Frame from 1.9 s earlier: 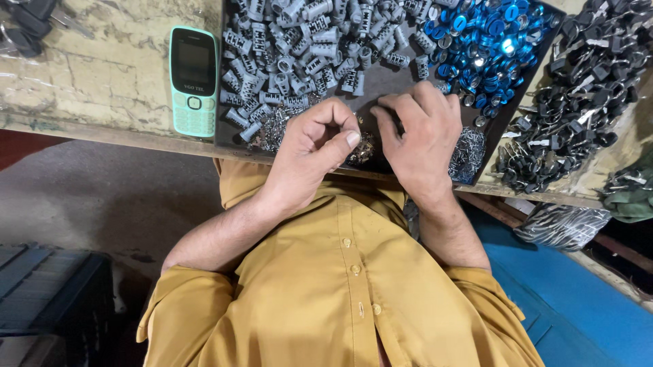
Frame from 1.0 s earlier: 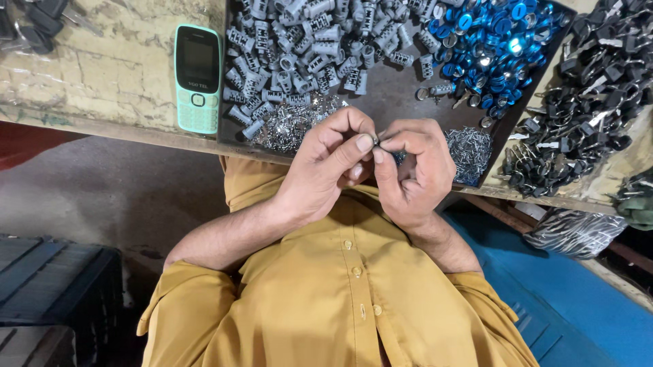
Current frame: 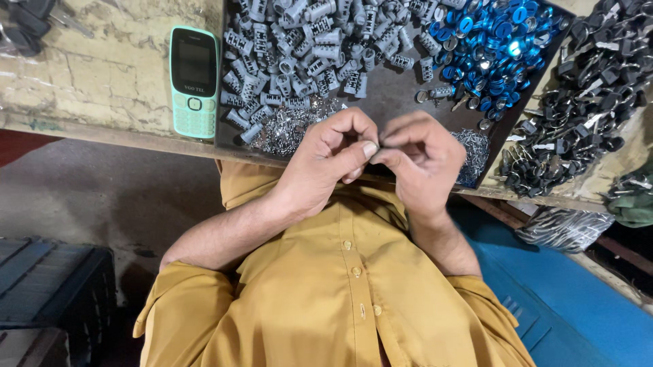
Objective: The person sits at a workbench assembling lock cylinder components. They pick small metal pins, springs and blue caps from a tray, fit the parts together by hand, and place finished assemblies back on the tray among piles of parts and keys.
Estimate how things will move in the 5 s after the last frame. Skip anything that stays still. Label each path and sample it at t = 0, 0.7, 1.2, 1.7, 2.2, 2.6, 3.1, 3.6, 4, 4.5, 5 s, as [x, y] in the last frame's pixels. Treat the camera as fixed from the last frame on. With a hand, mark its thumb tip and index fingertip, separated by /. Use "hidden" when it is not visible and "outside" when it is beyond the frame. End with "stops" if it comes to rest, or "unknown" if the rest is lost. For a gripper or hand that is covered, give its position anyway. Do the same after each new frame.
gray lock cylinder: hidden [384, 134] [387, 160] [380, 165] [377, 152] [355, 140] [381, 156] [371, 160] [381, 155] [385, 145] [390, 156]
blue lock cap: hidden hidden hidden hidden hidden hidden [389, 157] [376, 161] [387, 156] [391, 145] [395, 156]
black-headed keys on a ring: hidden hidden hidden hidden hidden hidden hidden hidden hidden [577, 145] [537, 196]
tiny metal lock shutter: [377, 147] [371, 139] [377, 154] [375, 161] hidden hidden hidden hidden hidden hidden hidden
left hand: [373, 147]/[369, 147] [367, 141]/[359, 143] [374, 156]/[365, 158] [376, 162]/[360, 158] [372, 157]/[374, 153] [352, 144]/[355, 138] [380, 164]/[377, 156] [381, 169]/[381, 129] [385, 160]/[386, 148] [394, 152]/[389, 138] [388, 161]/[400, 149]
right hand: [377, 147]/[392, 139] [390, 138]/[403, 120] [389, 155]/[391, 145] [389, 160]/[390, 152] [369, 165]/[390, 148] [425, 103]/[434, 95] [392, 163]/[393, 144] [372, 202]/[384, 160] [518, 151]/[526, 130] [567, 143]/[584, 141] [562, 188]/[560, 182]

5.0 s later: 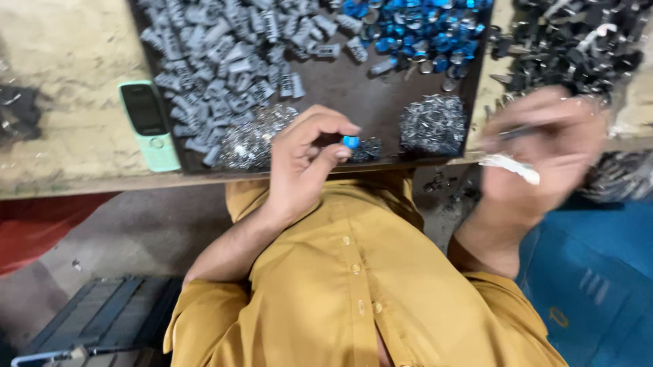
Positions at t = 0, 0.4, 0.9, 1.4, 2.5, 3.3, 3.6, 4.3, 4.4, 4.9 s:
gray lock cylinder: [345, 143] [330, 147] [329, 150] [326, 148] [337, 166] hidden hidden hidden hidden hidden
blue lock cap: [351, 142] [338, 148] [336, 149] [335, 148] [344, 166] hidden hidden hidden hidden hidden
black-headed keys on a ring: [513, 146] [372, 151] [357, 143] [352, 151] [355, 163] hidden hidden hidden hidden hidden
tiny metal lock shutter: hidden hidden hidden hidden hidden hidden [282, 113] [317, 186] [334, 189] [315, 158]
left hand: [346, 148]/[352, 133] [342, 151]/[340, 136] [335, 154]/[335, 136] [327, 147]/[341, 139] [331, 171]/[336, 155] [281, 134]/[273, 114] [271, 131]/[261, 114] [313, 183]/[314, 179] [328, 191]/[327, 187] [315, 159]/[306, 160]
right hand: [537, 129]/[537, 123] [373, 156]/[381, 145] [357, 148]/[353, 126] [350, 168]/[349, 135] [350, 175]/[333, 125] [339, 92]/[349, 13] [305, 141]/[288, 125] [329, 188]/[325, 179] [338, 194]/[339, 181] [392, 141]/[391, 125]

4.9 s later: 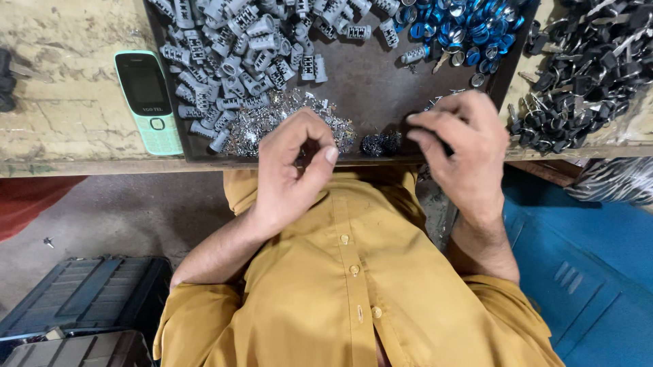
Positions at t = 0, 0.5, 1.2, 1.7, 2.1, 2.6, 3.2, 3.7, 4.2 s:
tiny metal lock shutter: [335, 149] [332, 140] [387, 148] [388, 149] [391, 155] [389, 155] [374, 153] [390, 152] [390, 150]
left hand: [334, 150]/[324, 151] [329, 141]/[321, 143] [378, 147]/[376, 148] [383, 152]/[377, 151] [384, 159]/[377, 155] [384, 159]/[376, 154] [370, 156]/[365, 156] [385, 152]/[381, 154] [380, 150]/[380, 153]
right hand: [412, 134]/[415, 118] [397, 127]/[393, 117] [393, 147]/[396, 143] [398, 152]/[398, 141] [401, 157]/[401, 148] [397, 157]/[398, 146] [475, 131]/[485, 130] [427, 155]/[434, 153] [390, 149]/[406, 147]

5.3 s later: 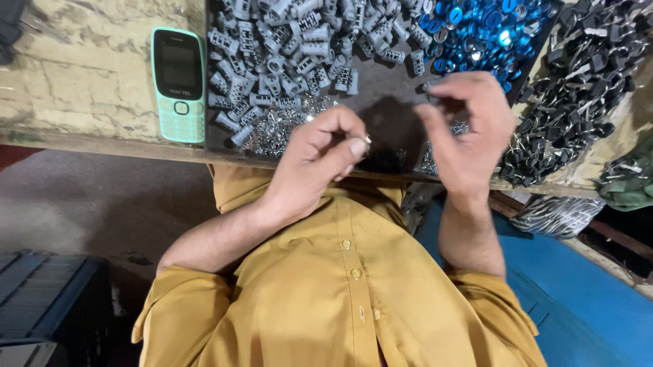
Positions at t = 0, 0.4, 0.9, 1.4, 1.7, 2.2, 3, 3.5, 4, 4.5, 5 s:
gray lock cylinder: hidden [414, 69] [385, 159] [382, 171] [374, 176] [372, 163] hidden hidden [371, 164] [372, 158] [374, 153]
blue lock cap: hidden hidden hidden hidden hidden hidden [436, 84] [428, 121] [381, 162] [383, 159] [386, 155]
tiny metal lock shutter: [367, 141] [346, 141] [378, 163] [378, 169] [372, 173] hidden hidden hidden hidden hidden hidden
left hand: [361, 145]/[355, 149] [344, 142]/[336, 146] [372, 164]/[367, 166] [376, 173]/[365, 171] [371, 175]/[353, 173] [366, 170]/[375, 165] [362, 157]/[363, 147] [363, 159]/[363, 151] [377, 174]/[376, 167] [383, 176]/[386, 163] [396, 159]/[393, 146]
right hand: [416, 107]/[429, 96] [403, 85]/[409, 78] [388, 161]/[392, 147] [394, 163]/[387, 151] [396, 173]/[384, 160] [370, 174]/[388, 152] [443, 91]/[452, 86] [438, 122]/[440, 110] [387, 172]/[391, 156] [366, 180]/[389, 160] [509, 122]/[519, 109]

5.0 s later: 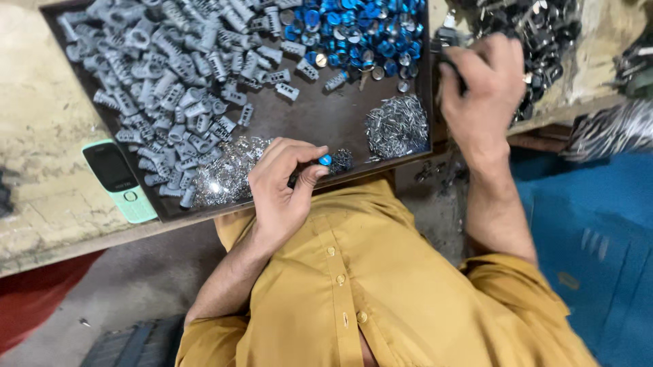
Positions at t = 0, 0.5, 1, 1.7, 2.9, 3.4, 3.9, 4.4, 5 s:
gray lock cylinder: [318, 161] [319, 160] [312, 183] [306, 177] [290, 121] stops
blue lock cap: [325, 160] [324, 158] [318, 183] [315, 175] [303, 114] stops
black-headed keys on a ring: [449, 46] [367, 171] [340, 185] [322, 172] [315, 105] stops
tiny metal lock shutter: hidden hidden hidden hidden hidden hidden hidden [270, 134] [337, 210]
left hand: [329, 162]/[321, 151] [320, 165]/[323, 153] [314, 185]/[311, 169] [312, 185]/[300, 165] [223, 175]/[216, 167] [217, 174]/[209, 170] [247, 182]/[243, 176] [245, 176]/[240, 170] [331, 210]/[331, 212]
right hand: [454, 68]/[454, 52] [382, 165]/[384, 142] [344, 184]/[337, 176] [325, 167]/[306, 134] [315, 126]/[303, 108] [301, 132]/[275, 131] [286, 129]/[283, 123] [285, 127]/[277, 123] [331, 210]/[338, 205]

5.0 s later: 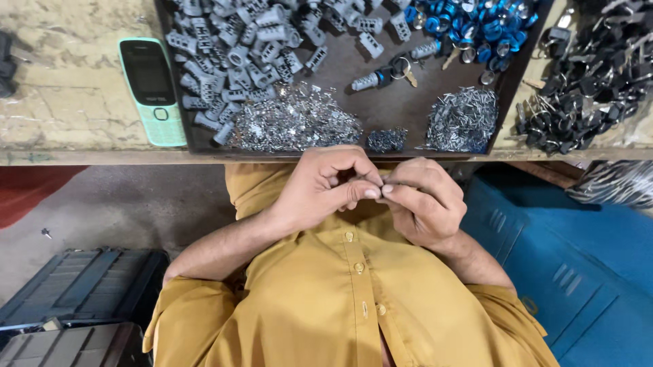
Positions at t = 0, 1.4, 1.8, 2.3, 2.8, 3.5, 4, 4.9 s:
tiny metal lock shutter: [382, 190] [339, 144] [341, 145] [341, 154] [343, 160] [344, 165] [343, 164] [347, 160]
left hand: [374, 188]/[373, 190] [335, 145]/[328, 145] [337, 144]/[329, 145] [338, 153]/[331, 152] [338, 158]/[330, 156] [341, 163]/[332, 159] [340, 163]/[331, 159] [341, 160]/[337, 156]
right hand: [374, 188]/[388, 185] [400, 120]/[396, 114] [435, 105]/[432, 102] [415, 104]/[420, 91] [445, 106]/[446, 101] [433, 111]/[437, 101] [446, 112]/[452, 110] [429, 111]/[433, 105]

